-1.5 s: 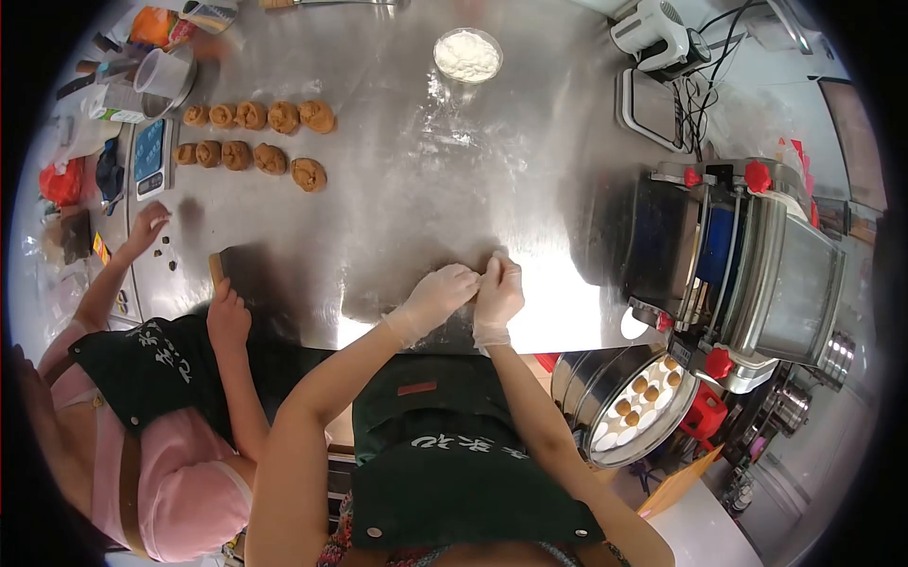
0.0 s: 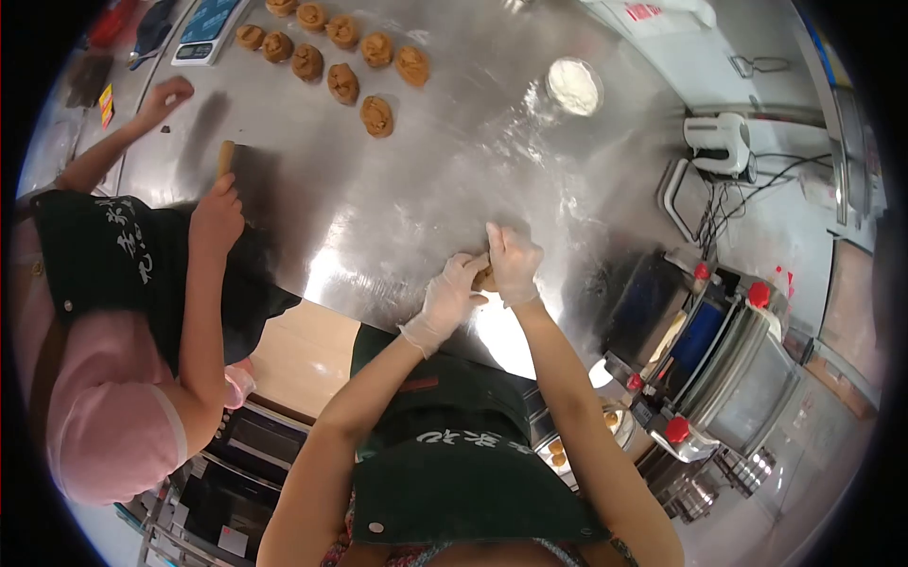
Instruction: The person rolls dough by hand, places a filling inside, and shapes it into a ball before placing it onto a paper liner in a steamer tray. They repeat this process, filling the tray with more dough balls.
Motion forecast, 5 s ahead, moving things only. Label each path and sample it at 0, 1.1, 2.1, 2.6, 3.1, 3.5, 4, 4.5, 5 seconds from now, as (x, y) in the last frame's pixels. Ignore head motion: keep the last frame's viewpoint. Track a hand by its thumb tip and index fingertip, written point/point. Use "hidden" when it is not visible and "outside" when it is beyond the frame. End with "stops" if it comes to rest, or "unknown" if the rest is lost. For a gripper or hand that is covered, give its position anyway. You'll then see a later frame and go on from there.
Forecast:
brown dough ball: (482, 276) (512, 295) (513, 304) (521, 275) (506, 301) (499, 312) (495, 331) (533, 342) (545, 350)
left hand: (484, 293)/(484, 271) (507, 304)/(518, 287) (505, 314)/(526, 288) (512, 286)/(535, 259) (497, 311)/(523, 291) (484, 329)/(509, 310) (492, 337)/(509, 316) (549, 363)/(563, 312) (559, 387)/(579, 319)
right hand: (485, 229)/(496, 246) (537, 263)/(532, 272) (540, 287)/(538, 287) (542, 258)/(538, 262) (535, 277)/(530, 282) (517, 297)/(520, 298) (522, 329)/(516, 324) (554, 316)/(512, 299) (583, 329)/(533, 301)

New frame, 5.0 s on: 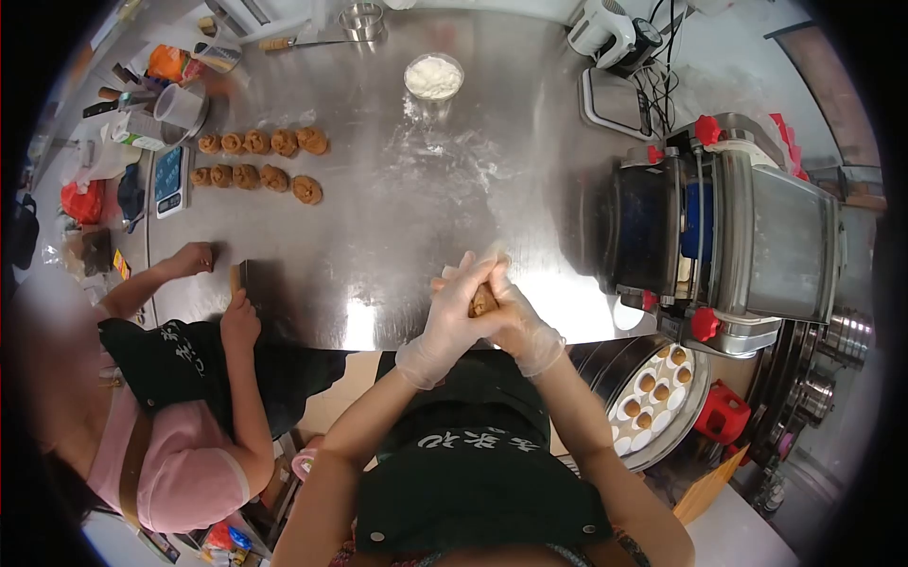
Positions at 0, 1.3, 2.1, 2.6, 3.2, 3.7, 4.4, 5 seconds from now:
brown dough ball: (482, 299) (488, 297) (501, 295) (497, 289) (514, 290) (479, 306) (461, 284) (446, 267)
left hand: (514, 329)/(502, 257) (514, 321)/(502, 252) (499, 288)/(504, 240) (522, 299)/(511, 238) (508, 277)/(496, 247) (485, 306)/(479, 259) (406, 286)/(384, 252) (438, 293)/(429, 254)
right hand: (507, 263)/(456, 263) (503, 260)/(458, 253) (499, 257)/(468, 253) (506, 250)/(469, 245) (530, 252)/(488, 246) (492, 271)/(461, 257) (438, 271)/(457, 240) (474, 271)/(480, 245)

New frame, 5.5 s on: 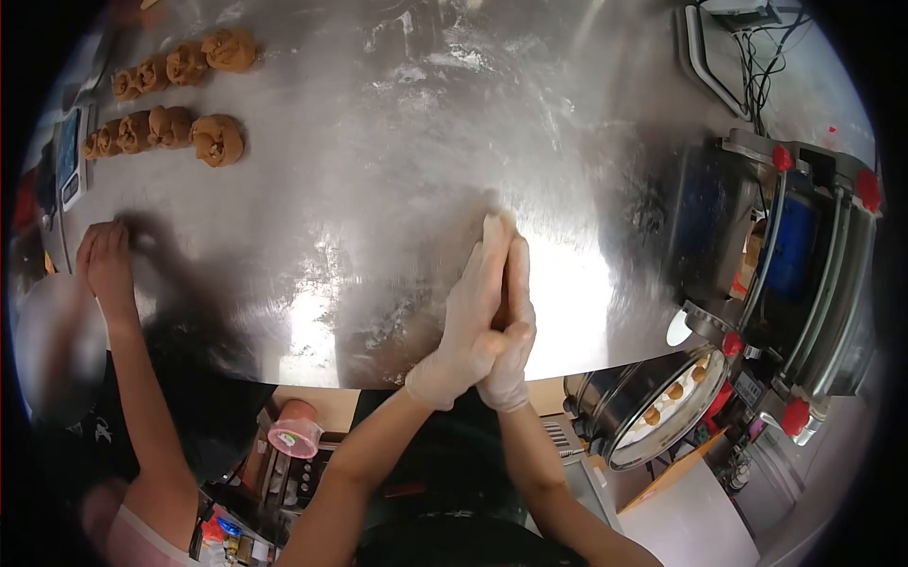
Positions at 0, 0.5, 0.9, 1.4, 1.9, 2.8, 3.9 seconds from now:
brown dough ball: (499, 309) (492, 308) (490, 312) (493, 319) (496, 326) (509, 334) (503, 358)
left hand: (534, 314)/(490, 221) (495, 343)/(472, 237) (512, 308)/(483, 227) (506, 322)/(492, 240) (508, 301)/(468, 222) (492, 328)/(483, 265) (479, 343)/(472, 271)
right hand: (555, 322)/(529, 241) (539, 314)/(540, 230) (517, 314)/(523, 246) (518, 306)/(524, 233) (515, 327)/(521, 253) (529, 316)/(533, 243) (565, 314)/(550, 260)

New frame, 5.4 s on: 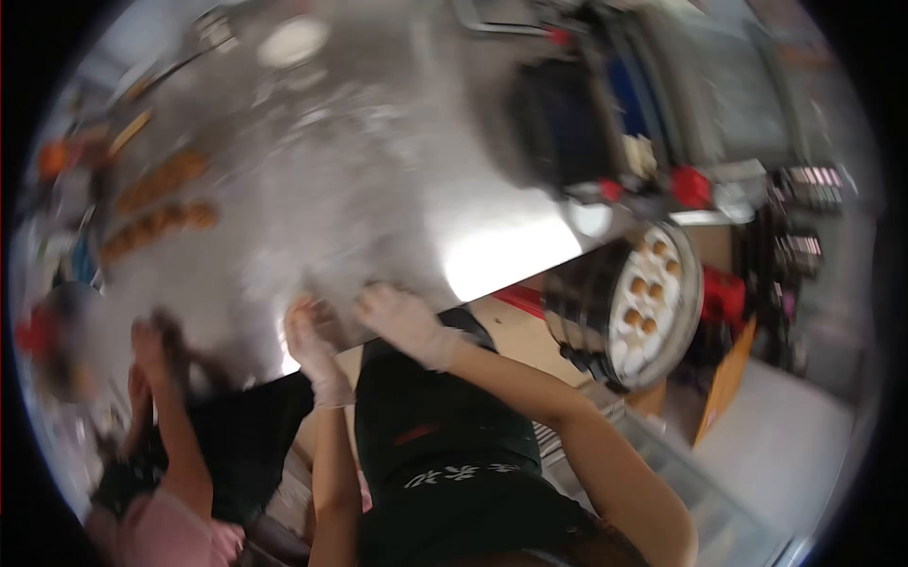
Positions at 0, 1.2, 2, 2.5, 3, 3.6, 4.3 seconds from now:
brown dough ball: (302, 308) (673, 291) stops
brown dough ball: (200, 214) (200, 214) (200, 214) (200, 214) (257, 230) (329, 263) (333, 261)
left hand: (298, 310)/(306, 298) (454, 239)/(436, 214) (448, 245)/(433, 214) (213, 229)/(162, 217) (274, 238)/(251, 210) (309, 300)/(267, 276) (311, 271)/(303, 257)
right hand: (379, 320)/(363, 304) (669, 292)/(679, 287) (445, 180)/(460, 147) (428, 158)/(423, 131) (430, 158)/(423, 134) (313, 225)/(312, 208) (311, 213)/(318, 208)

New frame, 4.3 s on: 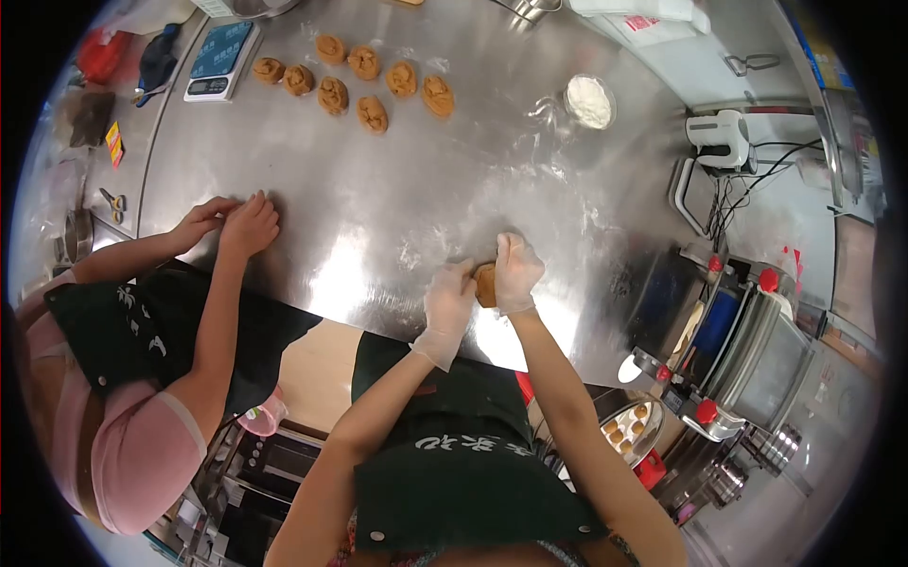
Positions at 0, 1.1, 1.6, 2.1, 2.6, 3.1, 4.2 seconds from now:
brown dough ball: (487, 285) (491, 284) (493, 288) (485, 283) (488, 279) (496, 285) (504, 293)
left hand: (469, 280)/(471, 265) (488, 305)/(499, 287) (498, 313)/(501, 286) (487, 300)/(487, 278) (489, 295)/(492, 281) (496, 292)/(497, 284) (500, 311)/(507, 300)
right hand: (500, 238)/(505, 237) (506, 257)/(514, 249) (521, 275)/(512, 275) (483, 232)/(489, 243) (496, 239)/(501, 254) (510, 250)/(511, 262) (521, 266)/(526, 259)

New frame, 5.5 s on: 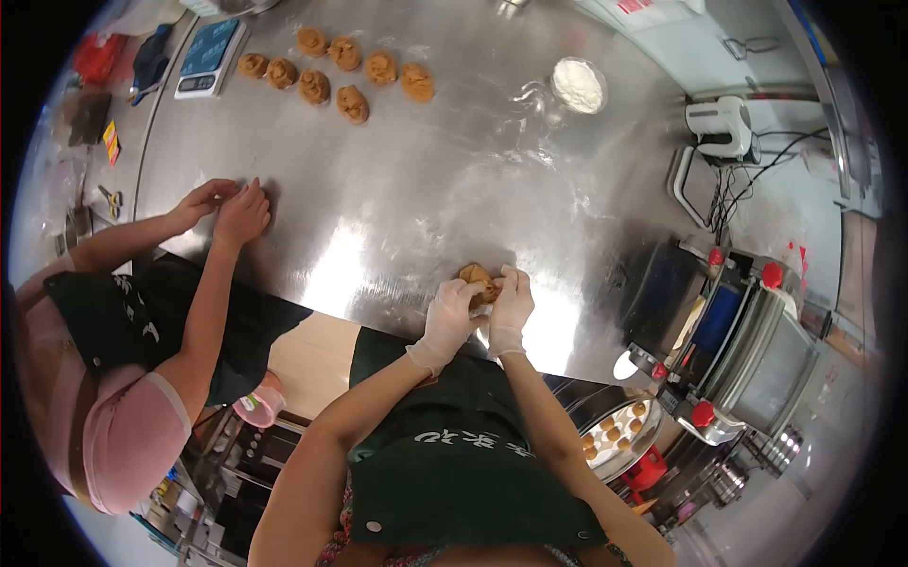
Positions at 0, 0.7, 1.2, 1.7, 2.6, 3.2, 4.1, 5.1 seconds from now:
brown dough ball: (478, 283) (459, 279) (475, 274) (493, 274) (508, 281) (503, 306) (510, 269) (506, 304)
left hand: (480, 311)/(483, 284) (468, 287)/(464, 272) (485, 287)/(486, 265) (491, 284)/(499, 259) (502, 289)/(507, 261) (494, 320)/(521, 295) (501, 285)/(525, 247) (500, 325)/(524, 272)
right hand: (506, 272)/(500, 268) (446, 239)/(457, 248) (473, 236)/(483, 254) (504, 231)/(507, 247) (531, 256)/(531, 260) (522, 283)/(524, 284) (528, 246)/(527, 253) (531, 293)/(528, 291)

